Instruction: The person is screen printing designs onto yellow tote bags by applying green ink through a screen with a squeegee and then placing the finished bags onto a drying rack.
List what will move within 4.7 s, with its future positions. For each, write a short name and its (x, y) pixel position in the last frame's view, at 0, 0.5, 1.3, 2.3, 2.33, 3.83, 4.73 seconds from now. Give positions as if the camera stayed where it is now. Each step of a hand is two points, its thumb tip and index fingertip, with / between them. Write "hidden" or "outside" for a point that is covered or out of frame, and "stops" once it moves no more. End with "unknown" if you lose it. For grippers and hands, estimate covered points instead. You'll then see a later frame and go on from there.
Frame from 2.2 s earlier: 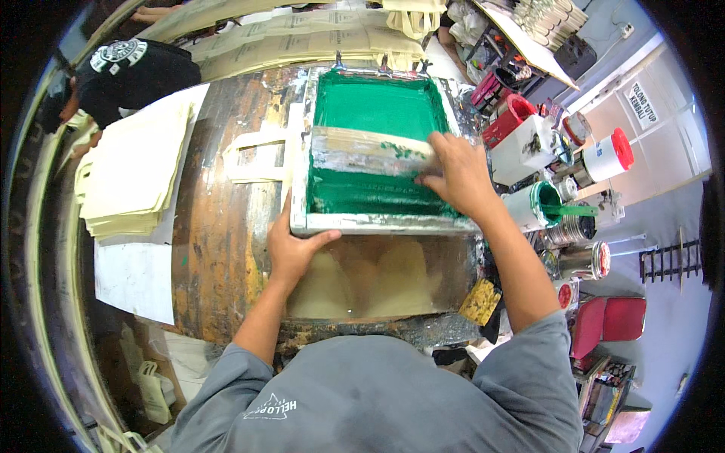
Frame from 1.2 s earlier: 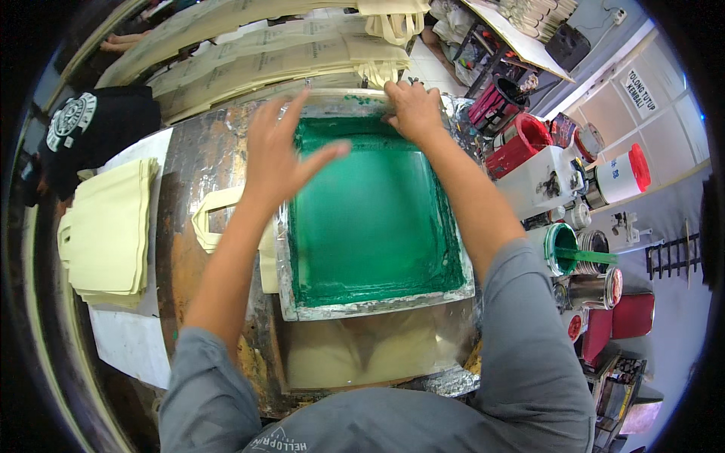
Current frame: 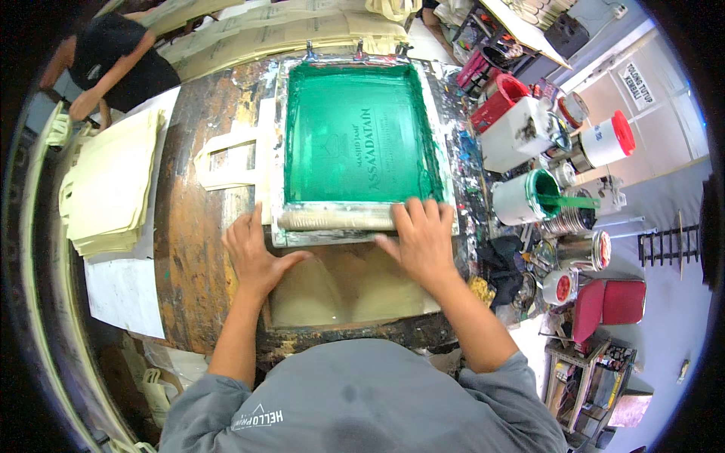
wooden squeegee: (353, 217) (339, 65) (326, 20) (351, 122) (354, 129) (361, 92) (351, 206)
screen printing frame with green ink: (360, 145) (326, 104) (355, 68) (357, 134) (361, 138) (362, 160) (364, 140)
yellow tote bag: (258, 159) (258, 159) (182, 167) hidden hidden hidden hidden
left hand: (307, 241)/(273, 207) (276, 178)/(237, 157) (82, 172)/(80, 171) (305, 196)/(274, 155) (308, 209)/(275, 166) (352, 96)/(318, 90) (297, 238)/(264, 206)
right hand: (380, 240)/(395, 212) (413, 65)/(455, 62) (376, 14)/(431, 18) (406, 143)/(420, 106) (405, 152)/(418, 114) (389, 112)/(389, 86) (381, 224)/(405, 190)

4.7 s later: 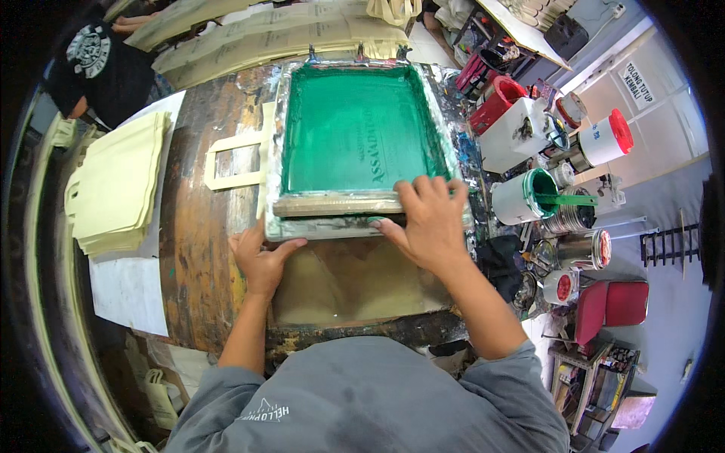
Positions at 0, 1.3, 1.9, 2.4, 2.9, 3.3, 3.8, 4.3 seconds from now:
wooden squeegee: (351, 205) (382, 34) (379, 30) (372, 40) (358, 38) (335, 42) (329, 22) (341, 55)
screen printing frame with green ink: (365, 142) (366, 75) (363, 67) (358, 79) (349, 78) (345, 84) (343, 63) (335, 89)
yellow tote bag: (258, 159) (157, 132) hidden hidden hidden hidden hidden hidden
yellow tote bag: (116, 176) (116, 176) (130, 166) (127, 166) (166, 157) (327, 151) (350, 152) (248, 151)
left hand: (300, 236)/(268, 206) (115, 197)/(105, 194) (131, 216)/(127, 204) (125, 217)/(123, 199) (186, 191)/(198, 169) (369, 193)/(381, 176) (410, 247)/(393, 191) (343, 184)/(288, 131)
right hand: (380, 222)/(403, 189) (443, 29)/(467, 35) (439, 26)/(464, 32) (430, 37)/(461, 44) (409, 39)/(447, 41) (388, 40)/(431, 35) outside/(443, 38) (391, 60)/(435, 53)

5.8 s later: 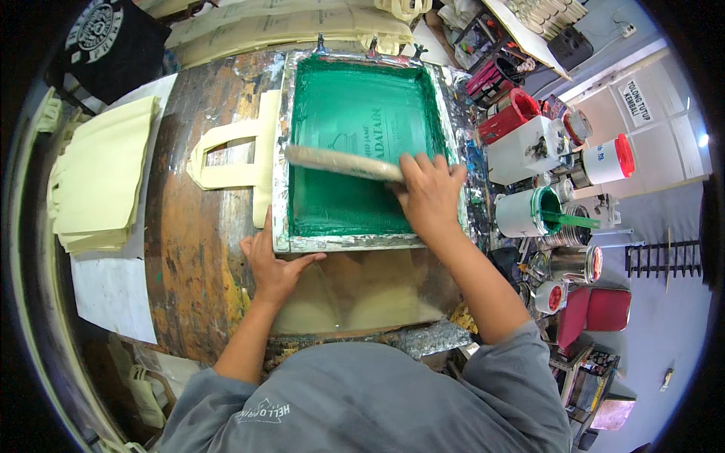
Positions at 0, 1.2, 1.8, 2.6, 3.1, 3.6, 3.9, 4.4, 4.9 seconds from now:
wooden squeegee: (360, 166) (371, 60) (365, 137) (367, 207) (380, 33) (394, 33) (409, 24) (371, 26) (372, 113)
screen printing frame with green ink: (365, 149) (369, 156) (369, 156) (373, 144) (365, 81) (384, 80) (400, 66) (372, 62) (359, 126)
yellow tote bag: (255, 156) (255, 156) (255, 156) (255, 156) (351, 159) (256, 150) (204, 157) (119, 39) hidden
yellow tote bag: hidden hidden hidden hidden hidden (434, 187) (434, 187) (366, 160) (253, 152)
left hand: (323, 259)/(271, 206) (363, 62)/(333, 53) (356, 145)/(322, 135) (299, 241)/(263, 207) (260, 190)/(245, 190) (136, 113)/(131, 117) (186, 136)/(167, 105) (411, 261)/(403, 205) (327, 192)/(268, 133)
right hand: (398, 189)/(405, 169) (392, 77)/(400, 56) (397, 157)/(403, 131) (402, 230)/(434, 199) (454, 46)/(491, 60) (451, 37)/(491, 55) (455, 24)/(498, 55) (444, 7)/(496, 65) (428, 134)/(464, 121)

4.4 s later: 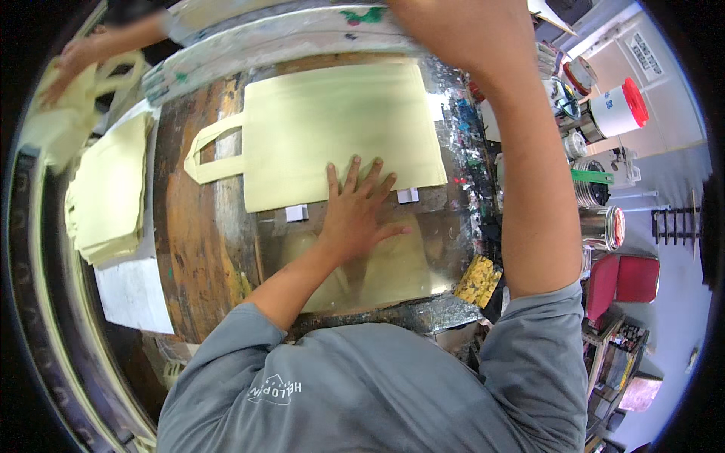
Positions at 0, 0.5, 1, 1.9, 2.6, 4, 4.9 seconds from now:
wooden squeegee: (266, 9) (316, 85) (353, 178) (327, 53) (347, 140) (292, 44) (294, 27)
screen printing frame with green ink: (283, 40) (309, 102) (341, 118) (330, 118) (330, 118) (310, 80) (316, 69)
yellow tote bag: (340, 134) (233, 146) (233, 146) (233, 146) (233, 146) (327, 154) (186, 141)
left hand: (407, 231)/(391, 174) (288, 171)/(236, 127) (313, 235)/(261, 194) (331, 100)/(290, 49) (353, 152)/(315, 138) (261, 168)/(241, 168) (110, 155)/(107, 151)
right hand: outside/(425, 1) (375, 93)/(415, 71) (407, 194)/(408, 165) (381, 63)/(372, 33) (397, 157)/(389, 130) (358, 31)/(420, 26) (360, 4)/(424, 10)

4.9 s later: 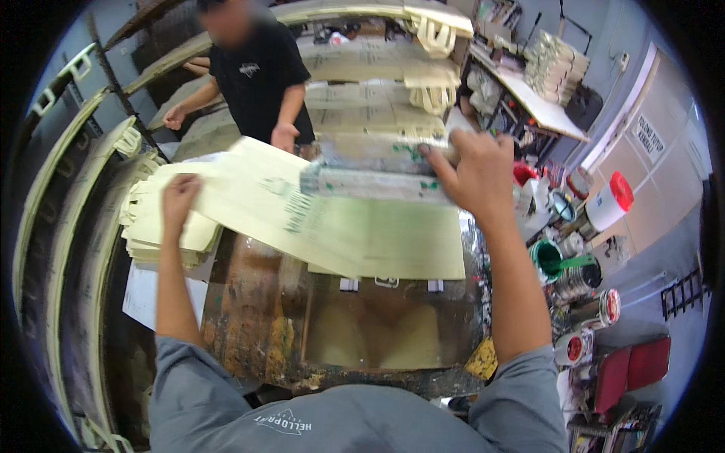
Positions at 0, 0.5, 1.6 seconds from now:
wooden squeegee: (385, 153) (370, 118) (391, 277)
screen printing frame with green ink: (385, 181) (370, 139) (396, 225)
yellow tote bag: (272, 204) (238, 141) hidden
yellow tote bag: (408, 240) (391, 228) (309, 225)
left hand: (198, 183)/(194, 178) (423, 310)/(415, 263) (355, 307)/(321, 262)
right hand: (424, 148)/(458, 153) (412, 100)/(455, 124) (427, 282)/(432, 263)

